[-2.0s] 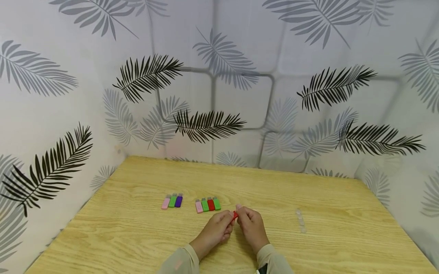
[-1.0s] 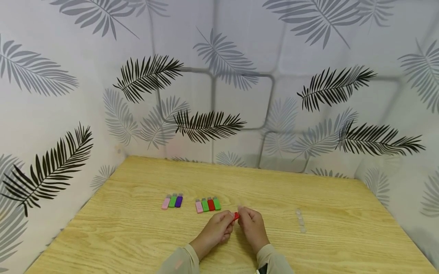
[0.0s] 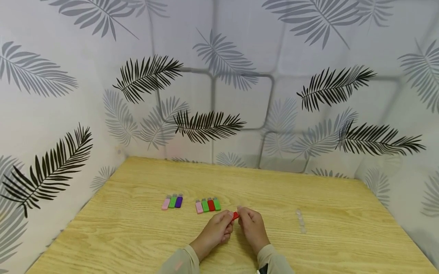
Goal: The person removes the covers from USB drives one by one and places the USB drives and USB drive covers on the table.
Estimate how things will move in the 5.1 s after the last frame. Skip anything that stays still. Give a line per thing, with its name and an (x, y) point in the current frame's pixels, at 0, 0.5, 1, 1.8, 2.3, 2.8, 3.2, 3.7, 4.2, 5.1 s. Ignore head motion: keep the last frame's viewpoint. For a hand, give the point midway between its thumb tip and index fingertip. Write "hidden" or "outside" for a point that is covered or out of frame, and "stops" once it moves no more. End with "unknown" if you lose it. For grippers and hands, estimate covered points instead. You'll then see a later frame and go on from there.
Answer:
red USB drive: (235, 216) (235, 217) (235, 218) (235, 220) (233, 219) (226, 216) (193, 209) stops
clear USB drive cover: hidden hidden hidden (239, 212) (241, 208) (255, 208) (301, 207) (319, 210) (310, 211) (305, 211)
left hand: (233, 212) (234, 212) (235, 213) (235, 214) (234, 213) (229, 208) (199, 199) (198, 201) (199, 201) (197, 198)
right hand: (241, 208) (241, 207) (242, 207) (237, 203) (240, 199) (256, 198) (296, 198) (312, 201) (305, 203) (302, 205)

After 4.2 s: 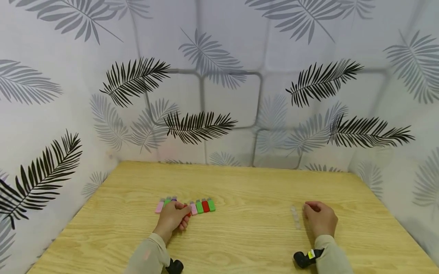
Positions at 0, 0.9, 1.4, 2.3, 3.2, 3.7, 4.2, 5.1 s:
pink USB drive: (160, 206) (160, 206) (160, 206) (160, 205) (156, 207) (161, 201) (213, 215) (224, 228)
clear USB drive cover: (162, 200) (162, 200) (162, 200) (162, 199) (159, 204) (163, 197) (215, 209) (228, 225)
left hand: (192, 202) (191, 199) (186, 195) (167, 200) (161, 204) (169, 198) (216, 212) (225, 221)
right hand: (299, 199) (296, 201) (296, 200) (298, 199) (298, 200) (300, 192) (234, 207) (230, 220)

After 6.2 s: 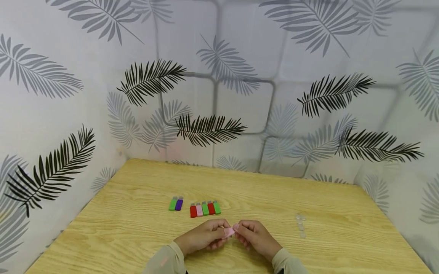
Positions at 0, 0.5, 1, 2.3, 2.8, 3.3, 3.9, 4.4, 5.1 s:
pink USB drive: (229, 232) (229, 233) (229, 233) (223, 223) (226, 228) (227, 228) (210, 220) (184, 211) (186, 211)
clear USB drive cover: (235, 229) (234, 230) (235, 231) (240, 226) (237, 225) (239, 225) (242, 224) (260, 214) (328, 219)
left hand: (230, 225) (230, 226) (231, 225) (226, 215) (228, 218) (228, 218) (212, 211) (189, 206) (190, 207)
right hand: (236, 224) (237, 225) (239, 225) (239, 220) (236, 219) (238, 215) (241, 212) (259, 205) (318, 207)

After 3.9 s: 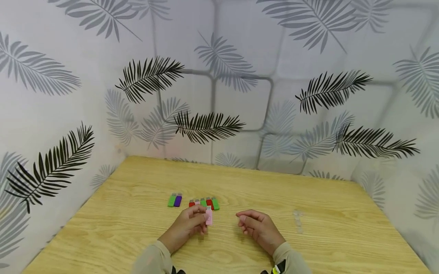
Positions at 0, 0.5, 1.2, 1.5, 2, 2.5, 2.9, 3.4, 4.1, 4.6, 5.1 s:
pink USB drive: (209, 216) (183, 208) (186, 208) stops
clear USB drive cover: (240, 220) (258, 210) (326, 215) (315, 216) (307, 217) stops
green USB drive: (171, 200) (171, 200) (171, 200) (171, 200) (171, 200) (171, 200) (171, 200) (171, 200) (173, 198) (163, 194) (179, 196)
clear USB drive cover: (174, 194) (174, 194) (174, 194) (174, 194) (174, 194) (174, 194) (174, 194) (174, 194) (175, 195) (164, 191) (181, 192)
left hand: (210, 207) (188, 202) (189, 204) (189, 203) (188, 203) (188, 202) (189, 202) (189, 202) (175, 193) (168, 192) (182, 196)
right hand: (239, 209) (256, 201) (316, 204) (307, 208) (301, 210) (301, 210) (300, 210) (301, 210) (306, 208) (324, 204) (269, 205)

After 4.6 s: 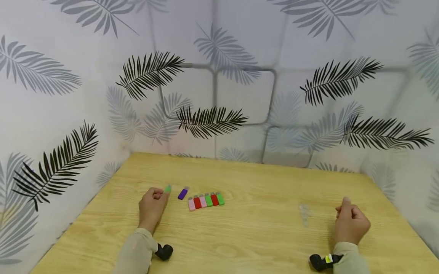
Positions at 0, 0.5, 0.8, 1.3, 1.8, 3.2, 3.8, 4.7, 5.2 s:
green USB drive: (167, 190) (182, 192) (213, 202) (236, 208) stops
clear USB drive cover: (169, 186) (185, 188) (216, 198) (240, 205) stops
left hand: (173, 188) (185, 192) (213, 202) (235, 205) stops
right hand: (330, 198) (273, 201) (249, 201) (240, 200) stops

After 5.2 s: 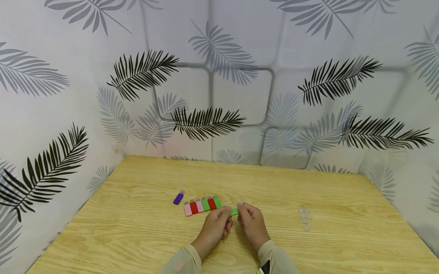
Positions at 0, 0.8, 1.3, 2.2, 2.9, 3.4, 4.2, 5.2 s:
green USB drive: (234, 212) (233, 212) (233, 212) (233, 212) (233, 211) (226, 207) (179, 200) (176, 212)
clear USB drive cover: (239, 211) (238, 211) (238, 210) (238, 210) (238, 210) (240, 207) (274, 217) (314, 221)
left hand: (232, 208) (231, 207) (231, 207) (231, 207) (230, 207) (225, 203) (183, 197) (181, 205)
right hand: (240, 205) (240, 205) (240, 205) (240, 205) (239, 205) (241, 198) (271, 207) (309, 213)

